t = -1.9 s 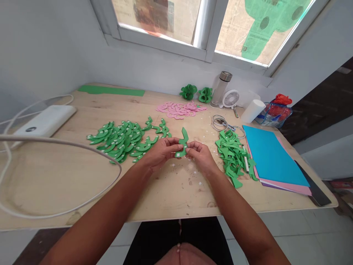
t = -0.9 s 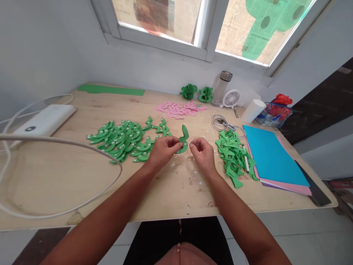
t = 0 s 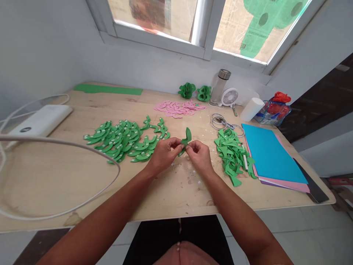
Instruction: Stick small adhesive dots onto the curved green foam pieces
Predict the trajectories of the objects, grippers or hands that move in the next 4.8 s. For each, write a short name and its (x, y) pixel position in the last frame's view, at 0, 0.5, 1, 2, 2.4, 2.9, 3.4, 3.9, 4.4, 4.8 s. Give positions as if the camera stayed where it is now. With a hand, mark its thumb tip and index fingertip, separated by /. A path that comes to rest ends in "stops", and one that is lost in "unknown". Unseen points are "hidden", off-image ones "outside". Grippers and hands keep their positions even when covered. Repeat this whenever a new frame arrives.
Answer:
right hand: (186, 147)/(187, 150) (187, 147)/(187, 149) (186, 145)/(187, 149) (195, 145)/(192, 144) (187, 145)/(186, 147) (185, 149)/(187, 149) (185, 148)/(187, 149) (186, 147)/(189, 147) (185, 148)/(187, 148) (184, 148)/(186, 148)

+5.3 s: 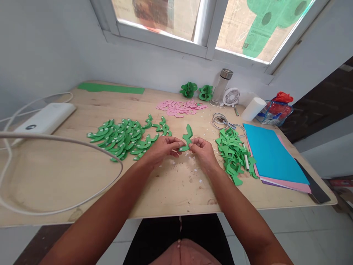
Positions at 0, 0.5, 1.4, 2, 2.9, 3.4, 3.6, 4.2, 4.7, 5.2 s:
left hand: (186, 144)/(185, 147) (187, 144)/(187, 144) (188, 146)/(190, 141) (187, 145)/(185, 148) stops

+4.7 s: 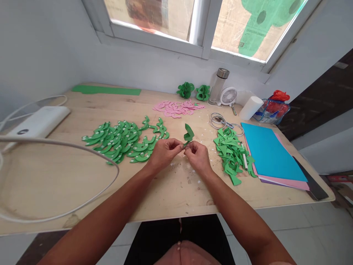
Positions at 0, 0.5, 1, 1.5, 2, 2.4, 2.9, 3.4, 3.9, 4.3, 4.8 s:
curved green foam piece: (188, 135) (190, 137) (190, 137) (190, 137) (185, 133) (179, 131) (183, 134) (188, 135) stops
left hand: (184, 147)/(185, 149) (183, 147)/(184, 148) (183, 147)/(185, 149) (184, 147)/(185, 149) (184, 145)/(184, 148) (180, 142)/(179, 144) (183, 144)/(182, 147) (188, 149)/(185, 142) stops
right hand: (186, 149)/(184, 151) (184, 149)/(184, 150) (185, 149)/(184, 150) (185, 149)/(184, 151) (186, 149)/(185, 151) (189, 145)/(189, 149) (191, 140)/(187, 145) (188, 142)/(188, 143) (190, 140)/(189, 141) (191, 140)/(189, 142) (194, 137)/(189, 144)

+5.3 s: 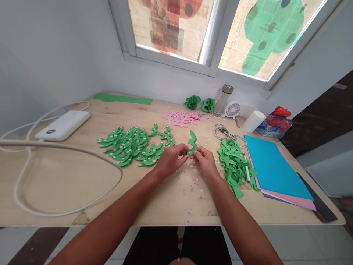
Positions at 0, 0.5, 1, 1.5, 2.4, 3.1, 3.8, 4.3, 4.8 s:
curved green foam piece: (192, 143) (191, 140) (192, 144) (192, 146) (192, 146) (197, 148) stops
right hand: (192, 150)/(192, 154) (192, 151)/(190, 153) (191, 152)/(189, 151) (190, 153)/(190, 154) (194, 150)/(191, 150) (197, 149)/(196, 148) stops

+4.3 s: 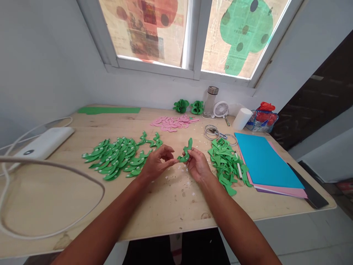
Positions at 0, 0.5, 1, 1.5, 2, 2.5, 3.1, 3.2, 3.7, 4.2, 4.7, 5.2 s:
curved green foam piece: (186, 150) (187, 150) (185, 149) (182, 146) (181, 147) (181, 148) (173, 151) (173, 151) (173, 151) (174, 151) (173, 151) (179, 148)
left hand: (179, 160)/(173, 154) (180, 161)/(178, 157) (179, 160)/(179, 158) (178, 158)/(177, 156) (177, 160)/(177, 156) (173, 153)/(174, 152) (175, 155)/(171, 154) (174, 155)/(170, 154) (175, 155)/(170, 155) (172, 152)/(171, 153) (172, 152)/(170, 155) (154, 143)/(153, 144)
right hand: (187, 151)/(188, 150) (187, 151)/(186, 150) (185, 150)/(182, 152) (178, 158)/(179, 150) (176, 159)/(178, 150) (177, 159)/(178, 152) (173, 166)/(171, 158) (173, 164)/(171, 157) (173, 164)/(172, 159) (173, 165)/(172, 160) (172, 164)/(172, 162) (177, 159)/(177, 156)

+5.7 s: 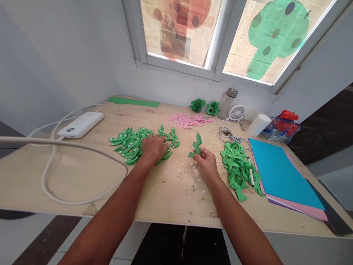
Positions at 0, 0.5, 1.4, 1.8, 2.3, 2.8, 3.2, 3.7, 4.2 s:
curved green foam piece: (196, 145) (197, 145) (201, 143) (201, 143) (202, 142) (202, 141) (203, 141) (198, 142) (196, 144)
curved green foam piece: hidden hidden (193, 147) (195, 139) (192, 139) (194, 143) (194, 143) (189, 143) (182, 140)
small bunch of dotted green foam pieces: (163, 153) (166, 151) (186, 153) (192, 150) (191, 150) (190, 151) (183, 154) stops
left hand: (166, 145)/(165, 144) (174, 144)/(173, 143) (181, 143)/(180, 141) (192, 152)/(193, 151) (190, 151)/(191, 150) (190, 154)/(191, 154) (191, 155)/(192, 153) (190, 147)/(187, 150) (180, 144)/(177, 147)
right hand: (194, 155)/(193, 152) (193, 156)/(193, 153) (198, 153)/(198, 151) (197, 153)/(198, 151) (198, 151)/(199, 150) (197, 151)/(199, 148) (198, 150)/(199, 148) (194, 152)/(193, 149) (192, 154)/(192, 152)

